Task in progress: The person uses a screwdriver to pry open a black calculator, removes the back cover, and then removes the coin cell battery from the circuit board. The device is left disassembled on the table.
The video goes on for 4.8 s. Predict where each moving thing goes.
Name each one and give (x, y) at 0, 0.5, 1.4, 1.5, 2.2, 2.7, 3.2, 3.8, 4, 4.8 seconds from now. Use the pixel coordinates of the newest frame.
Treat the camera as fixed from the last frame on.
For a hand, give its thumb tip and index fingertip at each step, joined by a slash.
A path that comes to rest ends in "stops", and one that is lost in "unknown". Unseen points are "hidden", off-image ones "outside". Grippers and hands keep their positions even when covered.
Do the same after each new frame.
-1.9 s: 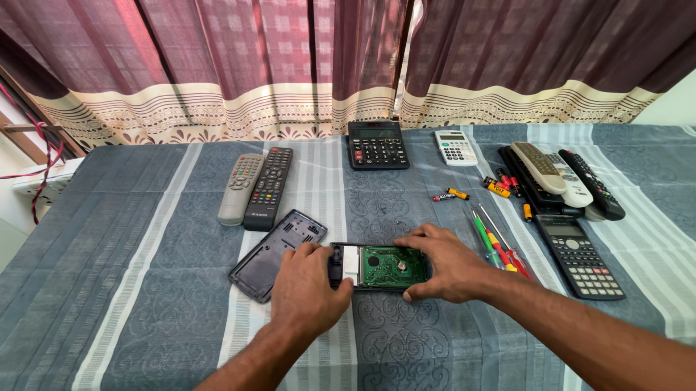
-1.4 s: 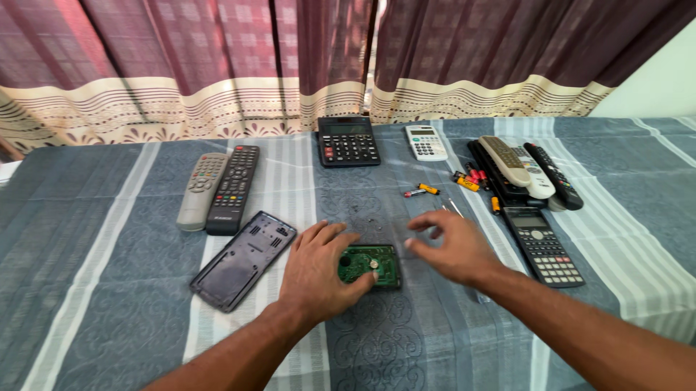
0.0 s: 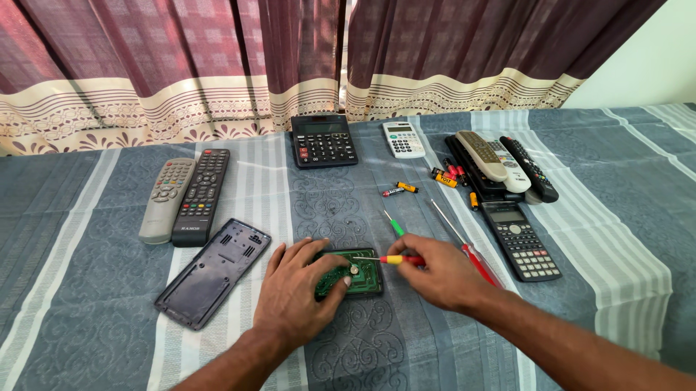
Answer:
small red and yellow screwdriver: (396, 260) (397, 270) (397, 270) (396, 271) (392, 273) (393, 272) (407, 260) (405, 264) (406, 264) (411, 269)
silver coin cell battery: (353, 269) (353, 269) (353, 270) (354, 271) (349, 271) (349, 271) (350, 272) (349, 272) (349, 261) (350, 178)
left hand: (347, 284)/(343, 265) (344, 280)/(347, 265) (349, 280)/(349, 264) (350, 277)/(352, 257) (347, 278)/(343, 262) (348, 277)/(341, 260) (348, 276)/(342, 264) (348, 276)/(342, 269) (348, 263)/(340, 258) (344, 167)/(341, 190)
right hand: (399, 268)/(395, 260) (386, 276)/(388, 269) (385, 278)/(390, 270) (386, 279)/(392, 271) (383, 282)/(388, 274) (383, 282)/(388, 271) (398, 262)/(407, 261) (395, 267)/(402, 259) (386, 260)/(395, 249) (349, 193)/(348, 178)

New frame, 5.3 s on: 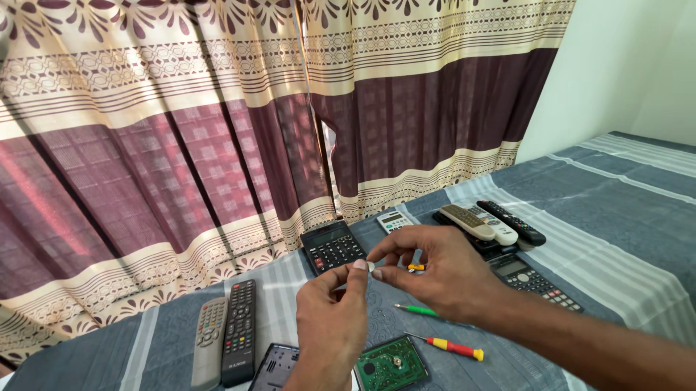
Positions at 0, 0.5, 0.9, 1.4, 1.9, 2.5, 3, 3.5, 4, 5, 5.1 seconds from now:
silver coin cell battery: (370, 266) (373, 256) (358, 244) (348, 234) (347, 232) (349, 227) (349, 229) (349, 234) (347, 235) stops
left hand: (362, 258)/(364, 275) (366, 256)/(361, 266) (353, 240)/(355, 244) (344, 237)/(350, 235) (340, 230)/(348, 233) (346, 241)/(345, 224) (345, 235)/(342, 231) (341, 242)/(346, 243) (339, 242)/(343, 246) (340, 246)/(342, 244) (340, 249)/(341, 248)
right hand: (378, 278)/(370, 260) (380, 265)/(374, 252) (366, 256)/(361, 245) (359, 244)/(353, 231) (356, 242)/(350, 232) (358, 222)/(355, 247) (358, 226)/(352, 253) (359, 234)/(354, 257) (358, 235)/(353, 258) stops

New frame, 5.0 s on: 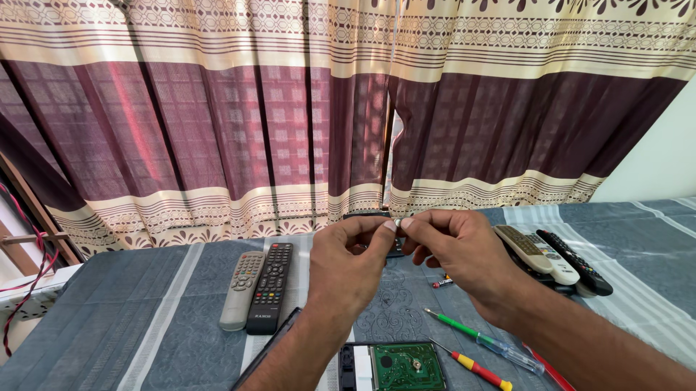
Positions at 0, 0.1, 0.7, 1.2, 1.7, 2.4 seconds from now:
silver coin cell battery: (398, 223) (397, 223) (401, 215) (412, 216) (458, 236) (500, 261)
left hand: (390, 226)/(390, 226) (389, 229)/(389, 229) (393, 218)/(393, 221) (404, 217)/(404, 223) (451, 234)/(448, 242) (506, 279)/(499, 260)
right hand: (407, 225)/(398, 243) (407, 225)/(400, 243) (410, 222)/(405, 234) (417, 221)/(414, 236) (462, 244)/(457, 234) (502, 270)/(503, 265)

